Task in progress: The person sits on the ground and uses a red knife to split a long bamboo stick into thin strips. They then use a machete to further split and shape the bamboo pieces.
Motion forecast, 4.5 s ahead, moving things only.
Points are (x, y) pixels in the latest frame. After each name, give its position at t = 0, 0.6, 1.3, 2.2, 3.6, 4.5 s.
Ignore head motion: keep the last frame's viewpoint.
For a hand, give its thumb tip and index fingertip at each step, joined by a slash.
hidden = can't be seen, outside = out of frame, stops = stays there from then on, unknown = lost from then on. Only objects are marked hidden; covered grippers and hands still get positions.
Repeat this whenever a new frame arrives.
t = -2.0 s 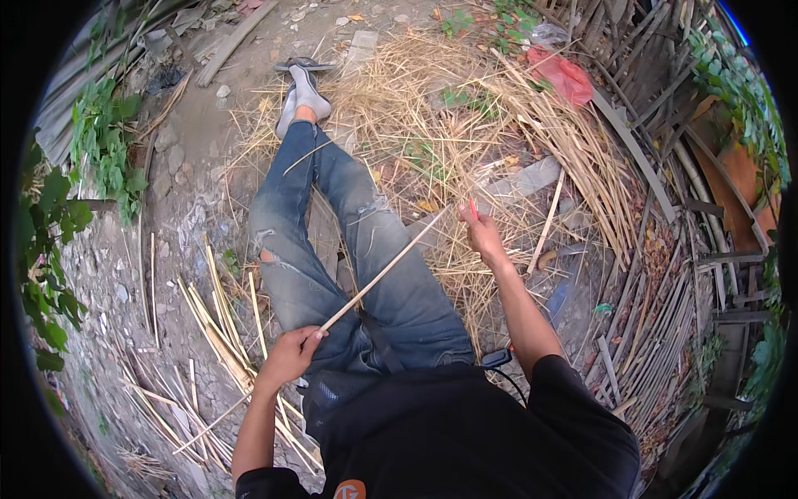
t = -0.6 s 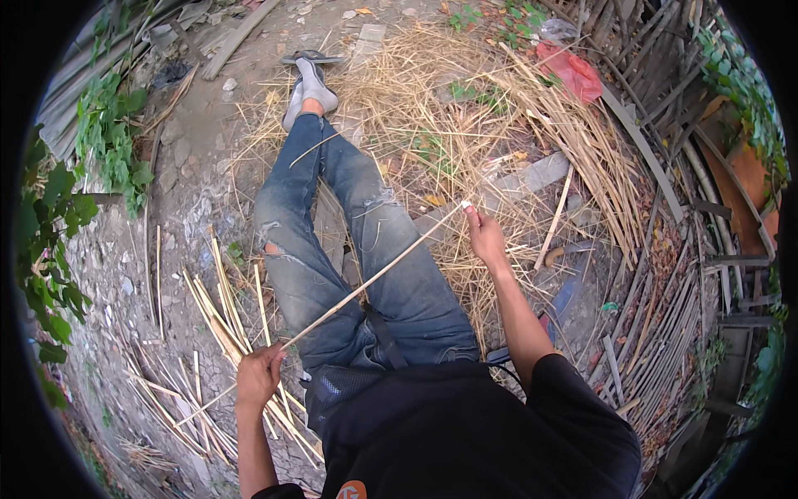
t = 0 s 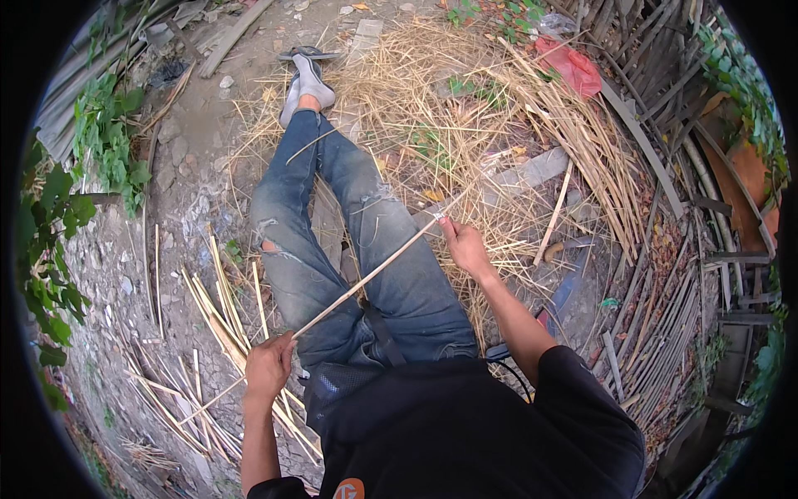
long bamboo strip: (339, 302) (354, 292) (355, 288) (364, 283) (382, 244) (331, 197)
red knife: (444, 222) (423, 238) (423, 241) (431, 253) (428, 223) (440, 326)
left hand: (291, 344)/(289, 334) (337, 310)/(336, 306) (356, 292)/(355, 287) (364, 288)/(363, 286) (356, 267)/(358, 249) (307, 225)/(296, 236)
right hand: (446, 219)/(448, 232) (422, 236)/(423, 244) (421, 240)/(424, 256) (426, 233)/(425, 261) (406, 233)/(412, 244) (427, 350)/(437, 346)

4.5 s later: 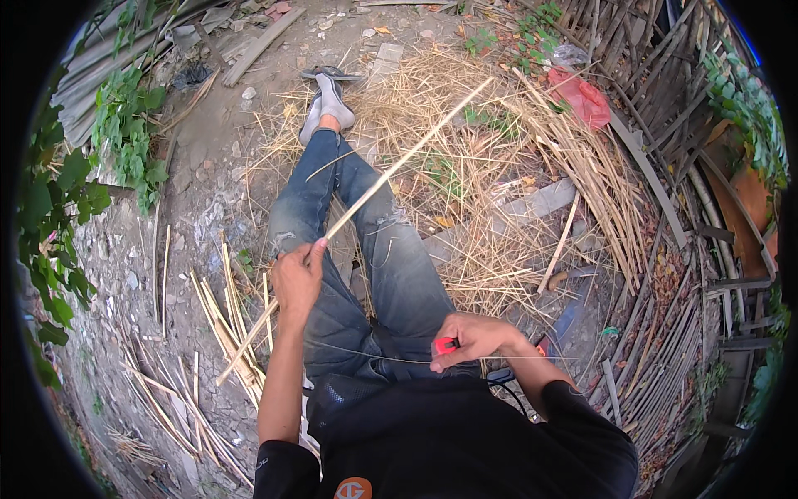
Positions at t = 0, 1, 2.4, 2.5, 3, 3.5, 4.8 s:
long bamboo strip: (347, 217) (354, 311) (359, 308) (359, 308) (371, 302) (377, 294) (376, 297)
red knife: (445, 346) (473, 245) (440, 264) (438, 265) (439, 283) (440, 260) (445, 260)
left hand: (322, 242)/(310, 252) (333, 328)/(325, 329) (352, 316)/(340, 320) (354, 315)/(343, 319) (367, 309)/(357, 311) stops
right hand: (432, 368)/(441, 364) (474, 243)/(477, 258) (440, 260)/(446, 283) (436, 261)/(440, 284) (429, 265)/(442, 296) (423, 268)/(428, 275) (444, 256)/(445, 272)

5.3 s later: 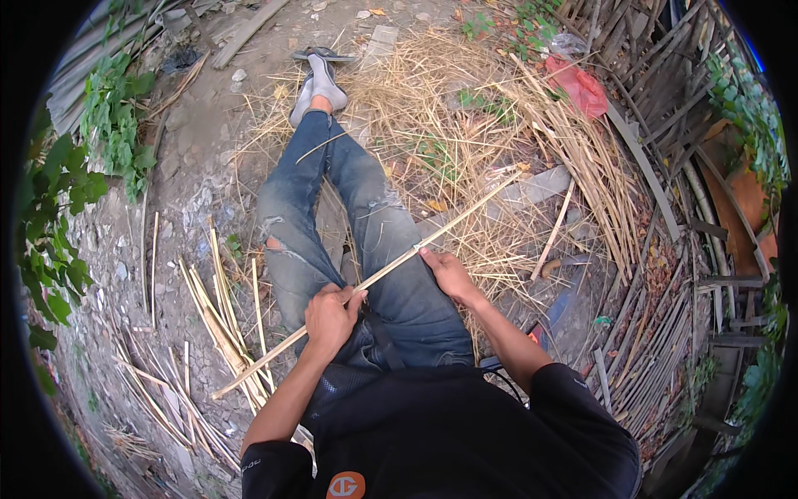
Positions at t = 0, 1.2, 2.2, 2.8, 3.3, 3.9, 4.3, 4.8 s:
red knife: (424, 252) (459, 240) (473, 211) (462, 215) (448, 221) (423, 247) (451, 247) (439, 246)
right hand: (423, 248)/(421, 269) (453, 239)/(460, 250) (468, 207)/(475, 232) (461, 211)/(470, 233) (452, 217)/(459, 240) (422, 244)/(422, 258) (440, 228)/(441, 254) (421, 252)/(428, 256)

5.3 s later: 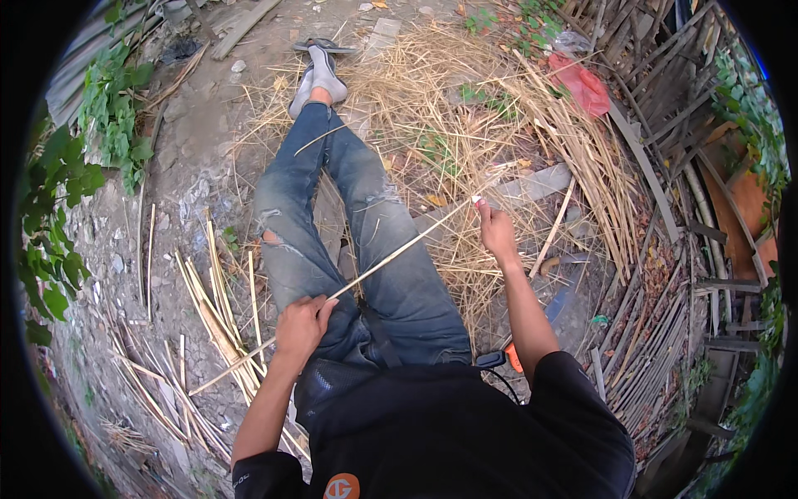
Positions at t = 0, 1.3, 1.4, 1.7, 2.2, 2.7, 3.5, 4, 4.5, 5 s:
long bamboo strip: (349, 286) (352, 285) (352, 284) (361, 277) (362, 275) (361, 273) (356, 281) (348, 286) (339, 292) (341, 287)
red knife: (480, 205) (443, 224) (448, 221) (418, 240) (441, 227) (410, 265) (440, 232) (435, 236) (490, 204) (438, 244)
left hand: (335, 303)/(325, 301) (340, 299)/(330, 305) (341, 299)/(331, 306) (355, 287)/(344, 296) (357, 283)/(348, 284) (357, 283)/(348, 283) (353, 290)/(342, 297) (333, 304)/(324, 308) (308, 317)/(301, 317) (305, 316)/(295, 313)
right hand: (481, 202)/(481, 221) (438, 226)/(439, 241) (444, 221)/(442, 237) (416, 240)/(421, 257) (434, 217)/(437, 245) (397, 279)/(406, 283) (435, 231)/(446, 241) (429, 237)/(442, 241) (485, 200)/(493, 211) (431, 249)/(448, 247)

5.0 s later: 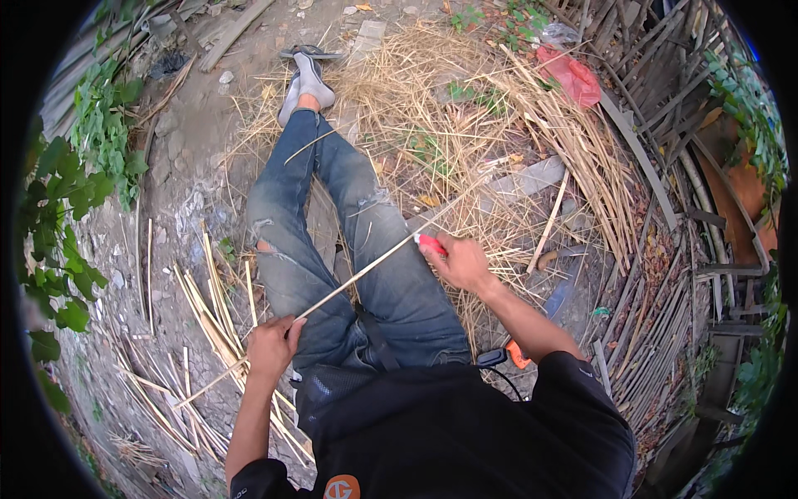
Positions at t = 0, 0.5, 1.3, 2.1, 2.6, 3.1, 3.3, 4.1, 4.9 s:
long bamboo strip: (337, 292) (330, 297) (321, 302) (338, 290) (347, 287) (307, 303) (336, 289) (333, 305) (328, 317)
red knife: (431, 245) (483, 202) (463, 209) (467, 196) (416, 248) (527, 202) (453, 228) (430, 229) (475, 200)
left hand: (302, 322)/(293, 319) (293, 329)/(284, 327) (282, 337)/(275, 333) (298, 319)/(294, 320) (318, 313)/(310, 319) (263, 350)/(256, 351) (304, 324)/(295, 327) (310, 338)/(299, 337) (299, 351)/(286, 347)
right hand: (424, 250)/(442, 247) (478, 197)/(486, 209) (456, 206)/(462, 218) (464, 194)/(470, 215) (407, 250)/(422, 255) (521, 197)/(520, 212) (443, 226)/(455, 237) (424, 225)/(439, 239) (465, 193)/(466, 209)

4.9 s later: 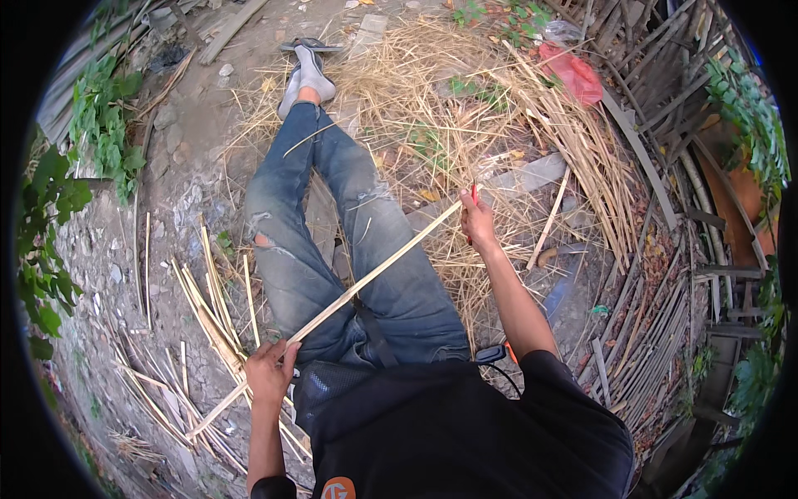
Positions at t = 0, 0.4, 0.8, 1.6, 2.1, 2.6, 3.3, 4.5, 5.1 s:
long bamboo strip: (327, 312) (341, 300) (346, 296) (345, 296) (334, 304) (339, 299) (355, 282) (369, 284) (359, 279)
red knife: (475, 196) (441, 232) (462, 214) (463, 206) (448, 209) (407, 243) (419, 253) (447, 249) (517, 244)
left hand: (296, 347)/(284, 342) (298, 345)/(287, 341) (298, 343)/(287, 339) (298, 344)/(287, 340) (300, 342)/(290, 338) (315, 325)/(305, 324) (352, 288)/(342, 292) (361, 295)/(347, 293) (358, 286)/(346, 284)
right hand: (465, 189)/(466, 205) (421, 230)/(428, 245) (463, 215)/(456, 231) (465, 204)/(468, 216) (451, 206)/(452, 218) (409, 242)/(419, 253) (417, 235)/(416, 262) (424, 258)/(429, 261) (522, 272)/(509, 272)

